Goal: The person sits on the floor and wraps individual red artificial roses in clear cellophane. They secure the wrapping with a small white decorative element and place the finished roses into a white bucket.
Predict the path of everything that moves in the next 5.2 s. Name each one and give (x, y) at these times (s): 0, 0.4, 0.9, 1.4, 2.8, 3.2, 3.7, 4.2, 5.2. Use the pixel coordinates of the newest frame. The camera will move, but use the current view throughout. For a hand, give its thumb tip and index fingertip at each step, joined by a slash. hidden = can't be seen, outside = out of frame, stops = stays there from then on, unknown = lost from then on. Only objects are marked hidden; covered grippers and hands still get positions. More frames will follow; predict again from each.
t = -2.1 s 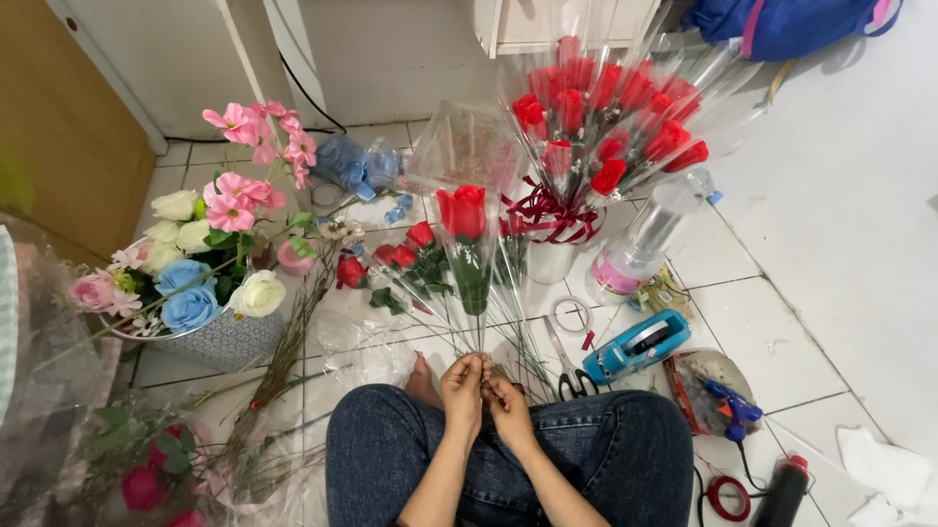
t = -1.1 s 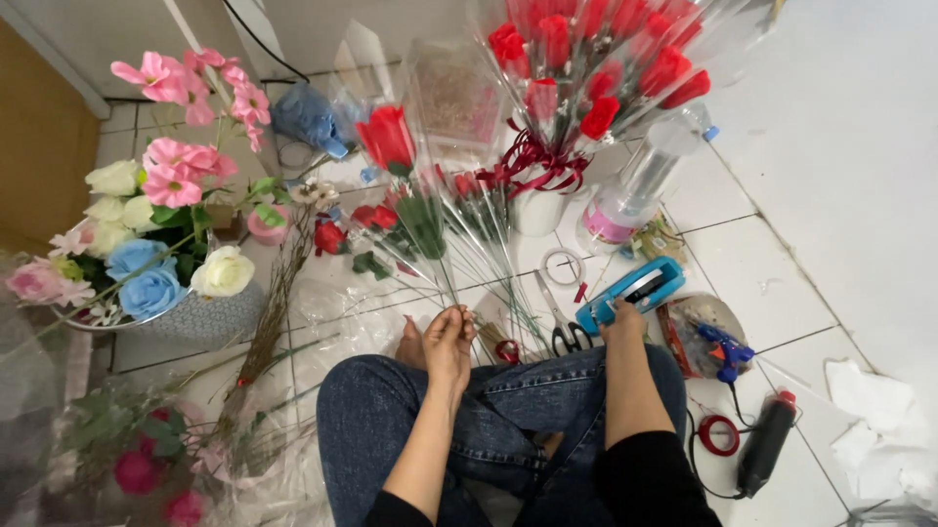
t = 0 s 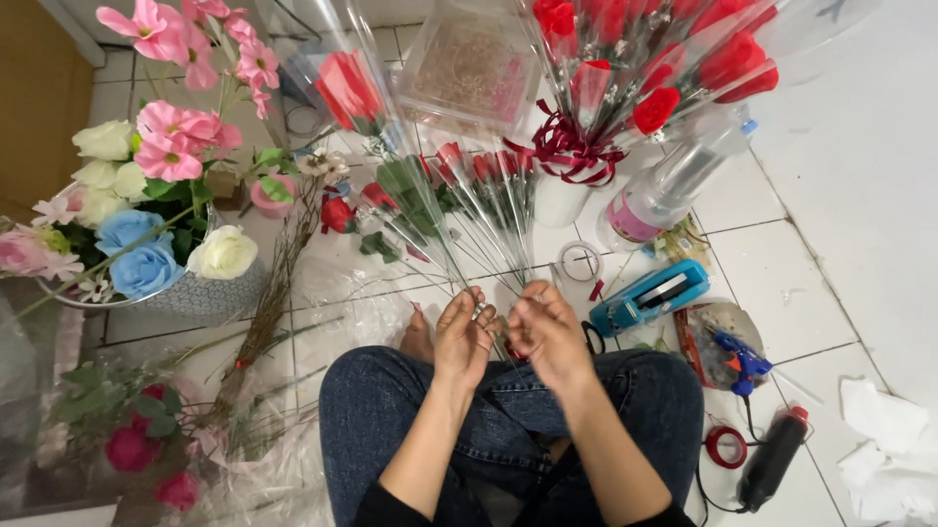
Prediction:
red rose in clear cellophane sleeve: (396, 173) (403, 179) (395, 185) (382, 187) (415, 184) (440, 170) (442, 168) (438, 166) (448, 165)
left hand: (467, 295)/(475, 287) (477, 301)/(485, 295) (474, 300)/(481, 294) (471, 301)/(478, 292) (488, 302)/(483, 291) (496, 302)/(493, 293) (507, 305)/(501, 302) (499, 298)/(496, 301) (510, 304)/(505, 297)
right hand: (520, 301)/(526, 292) (492, 304)/(503, 308) (486, 302)/(496, 314) (491, 318)/(483, 301) (493, 311)/(491, 297) (496, 313)/(496, 300) (503, 310)/(501, 299) (498, 309)/(496, 303) (507, 312)/(502, 317)

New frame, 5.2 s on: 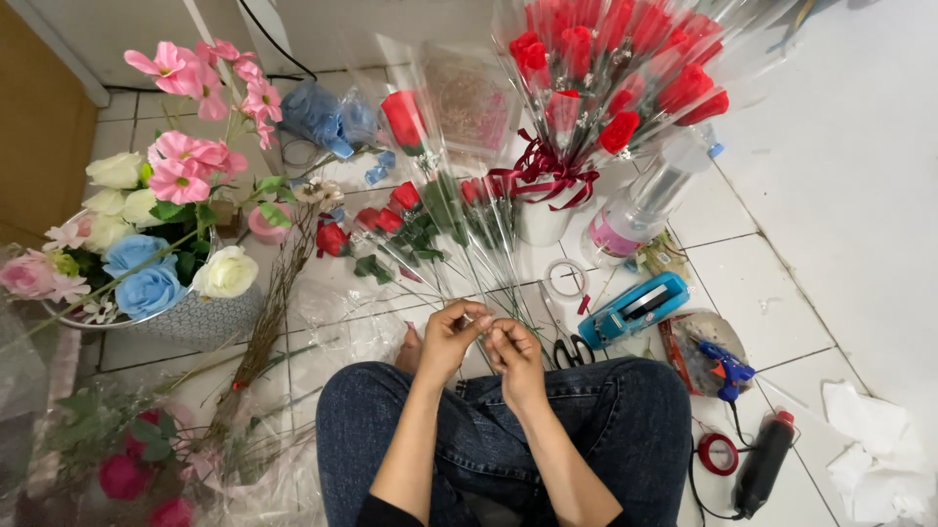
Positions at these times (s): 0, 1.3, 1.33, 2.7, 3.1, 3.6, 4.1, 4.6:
red rose in clear cellophane sleeve: (434, 190) (441, 193) (440, 193) (479, 182) (456, 187) (446, 195) (433, 195) (459, 203)
left hand: (496, 318)/(492, 312) (498, 326)/(486, 324) (499, 327)/(487, 325) (494, 314)/(500, 316) (469, 307)/(475, 307) (461, 302)/(470, 295) (456, 302)/(463, 297) (473, 312)/(480, 311)
right hand: (494, 327)/(490, 332) (496, 331)/(491, 342) (496, 331)/(491, 342) (573, 302)/(570, 300) (606, 344)/(617, 308) (595, 322)/(593, 323) (515, 335)/(522, 319) (477, 352)/(490, 343)

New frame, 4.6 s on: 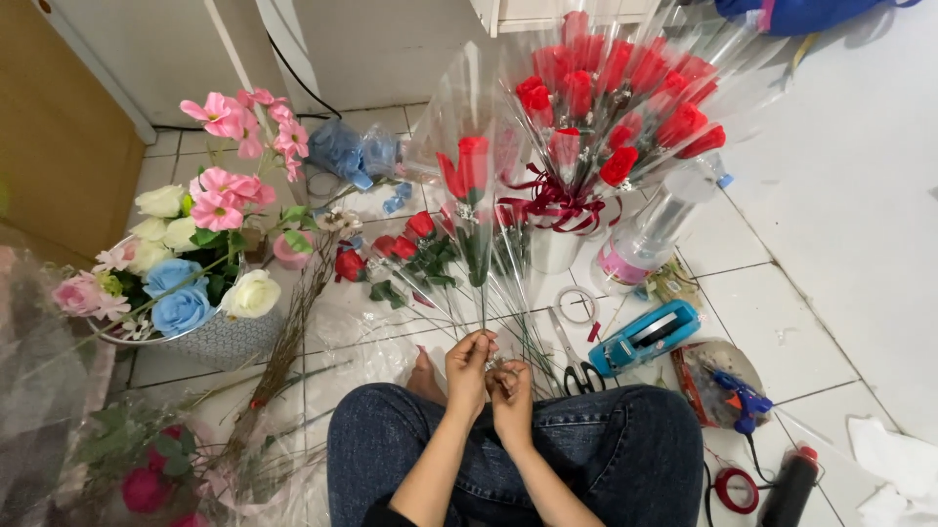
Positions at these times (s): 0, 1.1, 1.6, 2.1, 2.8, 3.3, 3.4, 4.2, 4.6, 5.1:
right hand: (489, 378)/(503, 369) (493, 386)/(491, 358) (494, 380)/(505, 366) (495, 375)/(508, 367) (495, 377)/(504, 367) (499, 373)/(505, 369) (508, 364)/(508, 367) (521, 360)/(522, 351) (502, 351)/(505, 331) (508, 351)/(510, 336)

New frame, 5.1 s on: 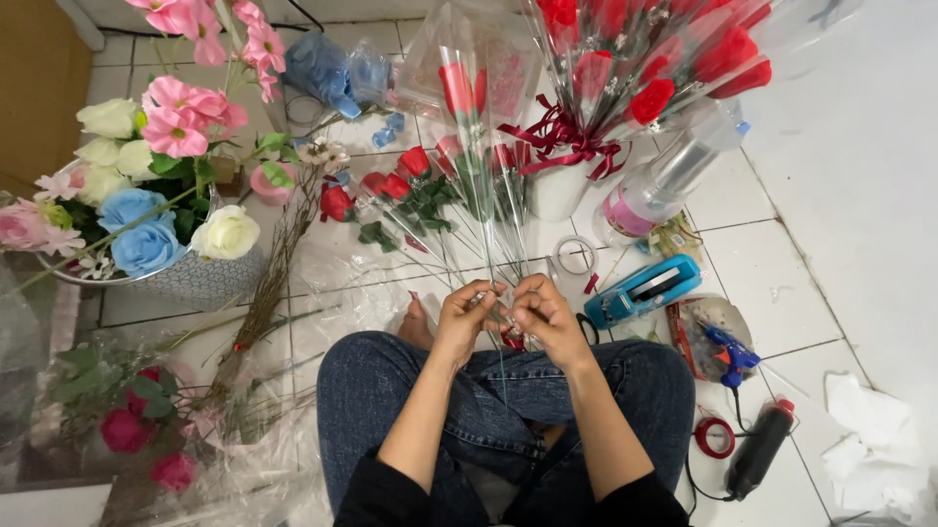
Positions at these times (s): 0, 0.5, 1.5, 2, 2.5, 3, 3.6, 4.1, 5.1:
red rose in clear cellophane sleeve: (476, 170) (480, 169) (469, 170) (440, 173) (440, 179) (457, 182) (519, 185) (515, 185) (463, 176)
left hand: (494, 290)/(503, 286) (497, 292)/(505, 288) (491, 290)/(499, 284) (498, 298)/(515, 282) (485, 306)/(515, 311) (515, 310)/(504, 315) (514, 312)/(513, 315) (507, 313)/(503, 318) (493, 314)/(491, 314)
right hand: (510, 309)/(513, 294) (500, 304)/(514, 291) (495, 324)/(503, 329) (505, 322)/(497, 326) (502, 331)/(494, 336) (509, 322)/(499, 331) (507, 300)/(510, 297) (509, 287)/(517, 293) (485, 284)/(491, 288)

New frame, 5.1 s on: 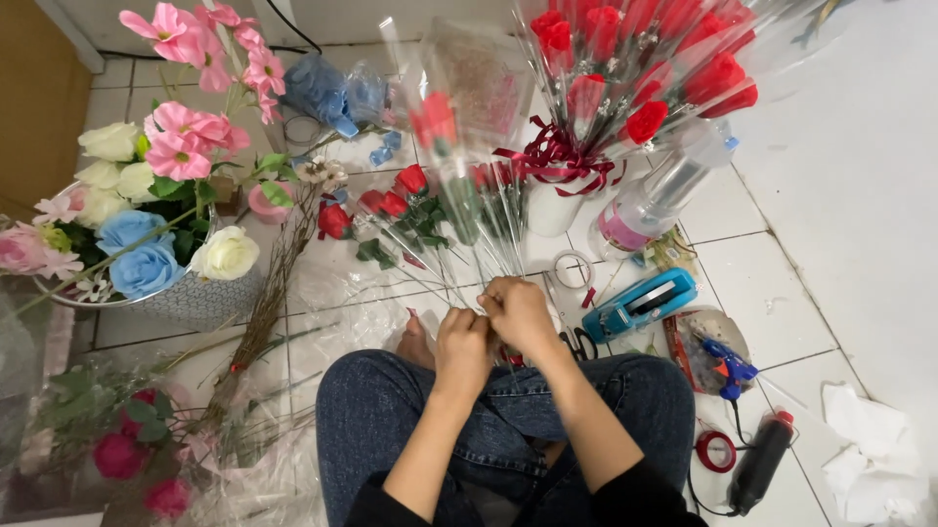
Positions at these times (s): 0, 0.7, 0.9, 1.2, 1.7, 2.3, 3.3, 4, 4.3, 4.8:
red rose in clear cellophane sleeve: (459, 193) (442, 185) (412, 203) (441, 191) (444, 188) (441, 197) (459, 195) (471, 196) (470, 197) (434, 197)
left hand: (490, 329)/(488, 329) (492, 315)/(494, 316) (495, 319)/(492, 319) (485, 313)/(488, 317) (495, 319)/(491, 315) (492, 319)/(496, 322) (493, 319)/(507, 323) (498, 319)/(503, 311) stops
right hand: (482, 299)/(487, 303) (491, 331)/(497, 338) (498, 330)/(495, 340) (493, 333)/(488, 342) (494, 329)/(497, 337) (499, 335)/(497, 335) (498, 338)/(498, 339) (493, 333)/(492, 341) stops

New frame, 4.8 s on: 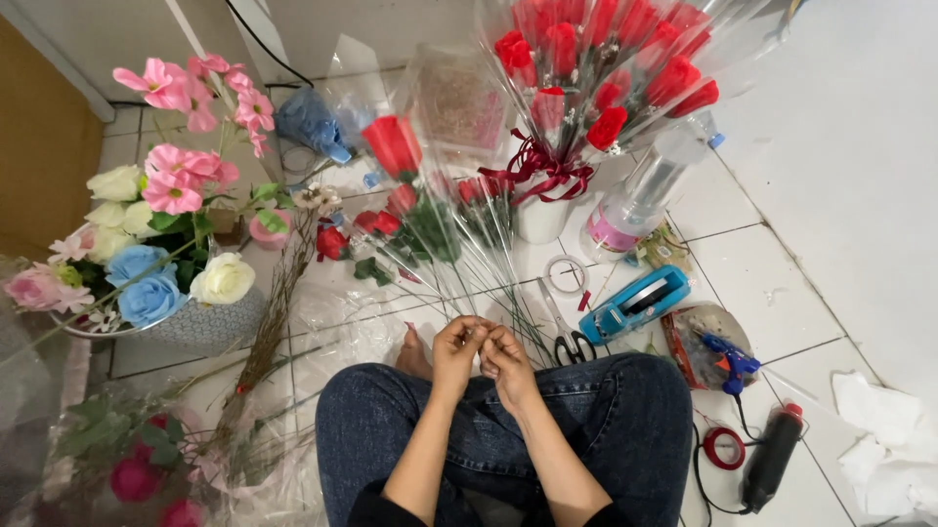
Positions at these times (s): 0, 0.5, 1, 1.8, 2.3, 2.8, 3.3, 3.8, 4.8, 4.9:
red rose in clear cellophane sleeve: (422, 212) (468, 196) (505, 224) (518, 209) stops
red artificial rose stem with green leaves: (416, 240) (416, 240) (416, 240) (416, 240) (416, 240) (432, 236) (446, 266) (489, 255) (514, 369) (513, 371)
empty clear cellophane sleeve: hidden hidden hidden hidden hidden (414, 292) (417, 379) (364, 434) stops
left hand: (486, 326)/(489, 322) (467, 298)/(461, 274) (394, 297)/(374, 279) (401, 286)/(371, 257) (474, 297)/(431, 255) (458, 316)/(444, 296) (400, 399)/(410, 380) (342, 450)/(294, 415) (482, 374)/(491, 330) (479, 377)/(492, 333)
right hand: (484, 339)/(488, 345) (517, 301)/(511, 296) (554, 292)/(553, 289) (544, 291)/(546, 277) (493, 302)/(491, 289) (519, 287)/(513, 282) (562, 304)/(554, 297) (611, 332)/(603, 333) (522, 353)/(531, 346) (503, 336)/(513, 342)

